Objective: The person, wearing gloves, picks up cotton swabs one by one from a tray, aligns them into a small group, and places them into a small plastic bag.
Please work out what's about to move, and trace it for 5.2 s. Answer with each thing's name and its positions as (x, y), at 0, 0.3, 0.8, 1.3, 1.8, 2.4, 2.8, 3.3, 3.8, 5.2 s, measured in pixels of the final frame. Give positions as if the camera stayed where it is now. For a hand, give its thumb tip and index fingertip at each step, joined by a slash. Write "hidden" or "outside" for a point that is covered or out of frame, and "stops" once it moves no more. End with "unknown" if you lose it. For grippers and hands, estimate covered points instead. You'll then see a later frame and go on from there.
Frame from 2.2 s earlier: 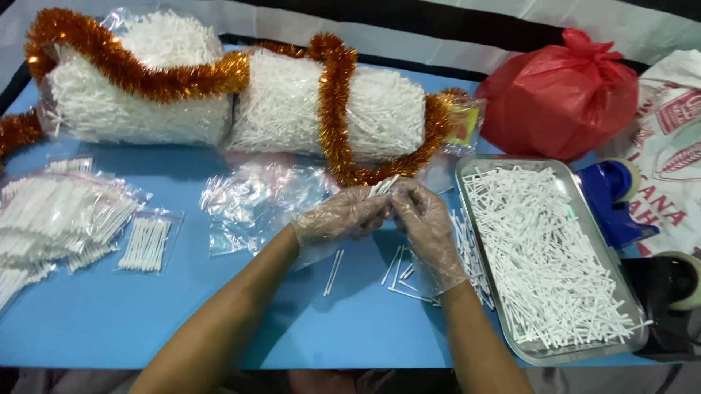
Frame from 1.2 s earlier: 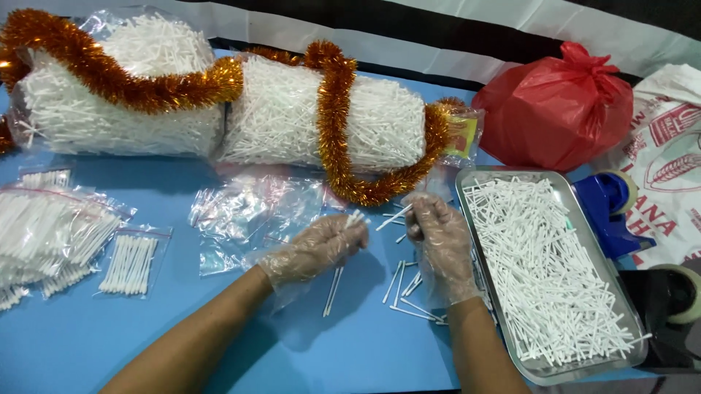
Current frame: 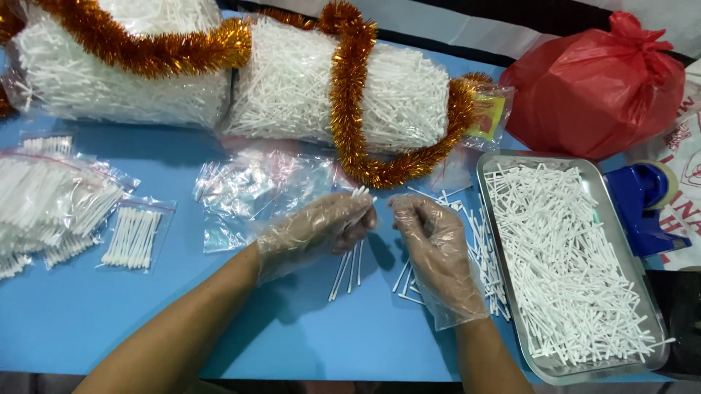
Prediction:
bunch of white cotton swabs: (358, 198) (361, 221) (364, 225) (358, 221) (343, 194) (341, 194) (350, 206) (355, 221) (360, 216) (356, 196)
white cotton swab: hidden hidden hidden (386, 219) (368, 270) (363, 267) stops
left hand: (372, 194)/(371, 228) (381, 197)/(378, 233) (377, 212)/(378, 235) (378, 214)/(379, 235) (355, 190)/(362, 204) (354, 191)/(363, 203) (364, 198)/(377, 219) (374, 203)/(382, 227) (378, 205)/(392, 217) (372, 196)/(370, 222)
right hand: (400, 207)/(386, 215) (385, 204)/(373, 210) (386, 210)/(378, 224) (408, 200)/(402, 207) (373, 240)/(376, 255) (372, 248)/(373, 263) (387, 208)/(380, 207) (366, 217)/(362, 221) (359, 229)/(358, 234) (423, 198)/(413, 203)

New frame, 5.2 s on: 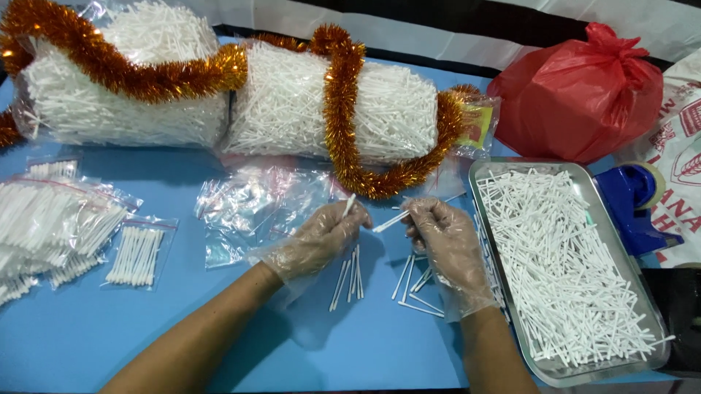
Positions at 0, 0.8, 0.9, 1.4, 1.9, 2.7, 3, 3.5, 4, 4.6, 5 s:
bunch of white cotton swabs: (349, 207) (347, 227) (349, 226) (353, 231) (345, 214) (349, 214) (355, 221) (352, 226) (332, 196) (350, 215) (355, 230)
white cotton swab: (391, 221) (367, 275) (367, 275) (367, 275) (367, 275) (367, 275) (367, 275) (367, 275) hidden hidden hidden
white cotton swab: hidden hidden hidden hidden hidden hidden (378, 222) (374, 249) (371, 275) hidden hidden
left hand: (365, 206)/(364, 231) (352, 216)/(366, 229) (352, 222)/(366, 233) (371, 229)/(374, 255) (363, 211)/(369, 230) (357, 201)/(369, 221) (369, 219)/(375, 243) (375, 238)/(362, 258) (346, 208)/(365, 209) (357, 236)/(377, 236) (362, 245)/(368, 248)
right hand: (413, 206)/(404, 212) (384, 227)/(380, 236) (388, 220)/(382, 230) (373, 227)/(366, 218) (411, 210)/(405, 213) (377, 224)/(377, 213) (381, 215)/(367, 216) (365, 225)/(369, 232) (376, 249)/(377, 256) (387, 220)/(379, 215) (369, 225)/(366, 221)

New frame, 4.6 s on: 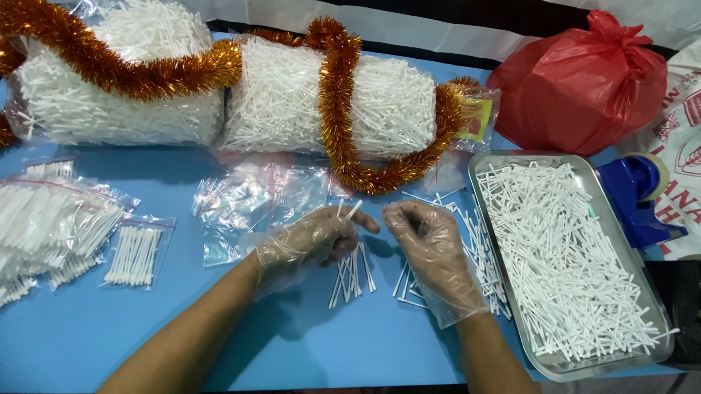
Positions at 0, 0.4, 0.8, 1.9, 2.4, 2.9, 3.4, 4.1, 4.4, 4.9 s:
bunch of white cotton swabs: (348, 211) (354, 227) (353, 209) (369, 222) (345, 215) (323, 209) (330, 214) (373, 213) (371, 219) (387, 227)
white cotton swab: hidden (364, 229) (390, 206) hidden hidden hidden hidden hidden hidden hidden
pair of white cotton swabs: hidden hidden hidden (377, 217) (384, 248) hidden hidden hidden hidden hidden
left hand: (355, 233)/(376, 233) (361, 242)/(367, 244) (361, 213)/(375, 230) (377, 218)/(379, 250) (352, 192)/(372, 204) (328, 186)/(358, 176) (335, 192)/(367, 174) (390, 220)/(397, 197) (393, 234)/(398, 205) (390, 253)/(394, 217)
right hand: (386, 216)/(378, 211) (368, 222)/(365, 218) (421, 203)/(417, 205) (379, 216)/(374, 221) (394, 224)/(390, 233) (363, 228)/(361, 234) (359, 245)/(359, 251) (369, 234)/(366, 242) (373, 240)/(363, 251) (375, 236)/(379, 232)

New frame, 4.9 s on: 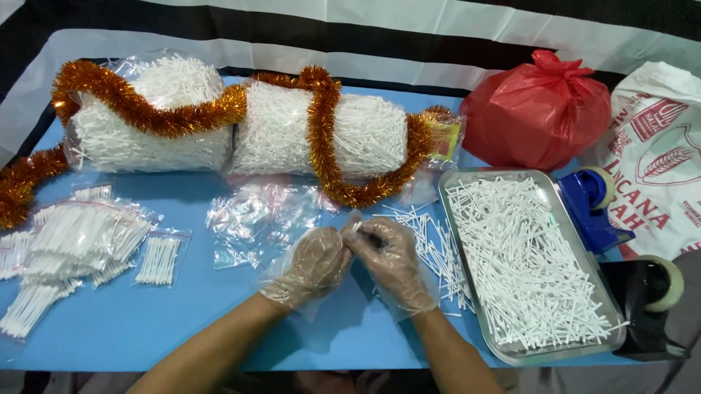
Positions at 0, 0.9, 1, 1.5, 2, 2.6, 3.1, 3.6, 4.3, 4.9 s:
left hand: (362, 250)/(367, 221) (302, 298)/(290, 269) (302, 295)/(293, 268) (335, 313)/(291, 265) (335, 305)/(298, 263) (320, 313)/(303, 278) (312, 317)/(297, 287) (318, 317)/(308, 306) (318, 321)/(316, 296) (320, 325)/(316, 297)
right hand: (346, 235)/(349, 232) (328, 272)/(331, 283) (327, 277)/(331, 283) (338, 260)/(336, 251) (333, 257)/(318, 248) (347, 305)/(339, 292) (351, 301)/(343, 294) (347, 301)/(339, 295) stops

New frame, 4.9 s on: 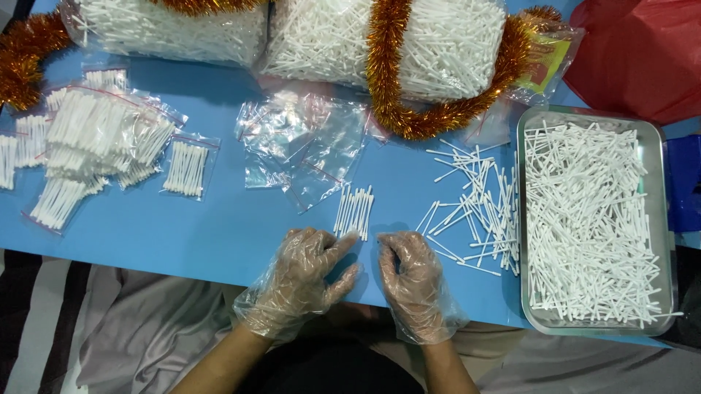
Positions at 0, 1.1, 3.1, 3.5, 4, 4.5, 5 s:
white cotton swab: hidden hidden hidden hidden (439, 229) (393, 252) (389, 287)
left hand: (358, 268)/(356, 237) (360, 273)/(359, 240) (443, 203)/(444, 201) (465, 223)/(461, 239) (444, 241)/(430, 248) (393, 258)/(390, 267) (402, 295)/(398, 303)
right hand: (383, 244)/(377, 239) (385, 244)/(379, 238) (483, 262)/(484, 256) (487, 270)/(486, 265) (475, 234)/(470, 219) (469, 210)/(461, 210) (422, 266)/(428, 260)

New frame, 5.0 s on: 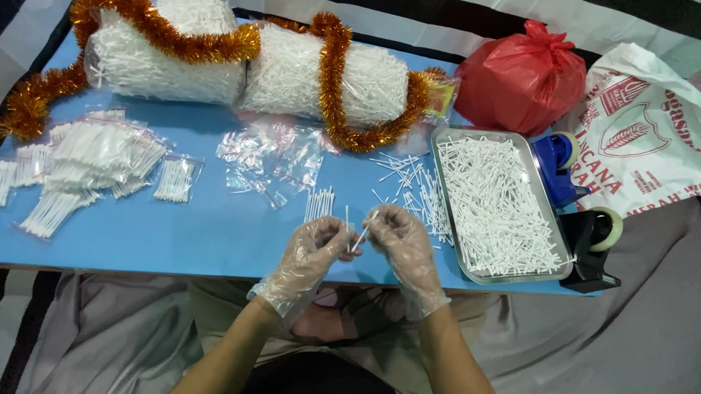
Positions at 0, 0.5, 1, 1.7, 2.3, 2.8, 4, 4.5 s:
white cotton swab: (347, 227) (346, 243) (347, 236) (343, 204) hidden hidden hidden hidden
white cotton swab: (365, 231) (361, 243) (348, 237) (344, 205) hidden hidden hidden hidden
white cotton swab: hidden hidden hidden hidden hidden (376, 182) (406, 198) (399, 202)
left hand: (356, 229)/(355, 241) (353, 245)/(352, 256) (350, 240)/(352, 247) (323, 216)/(322, 203) (312, 205)/(312, 180) (317, 195)/(323, 179) (403, 200)/(395, 219) (398, 203)/(401, 216)
right hand: (371, 221)/(375, 217) (371, 232)/(374, 222) (343, 247)/(345, 260) (342, 221)/(342, 232) (361, 197)/(366, 198) (384, 187)/(384, 187) (413, 199)/(410, 196) (398, 198)/(393, 201)

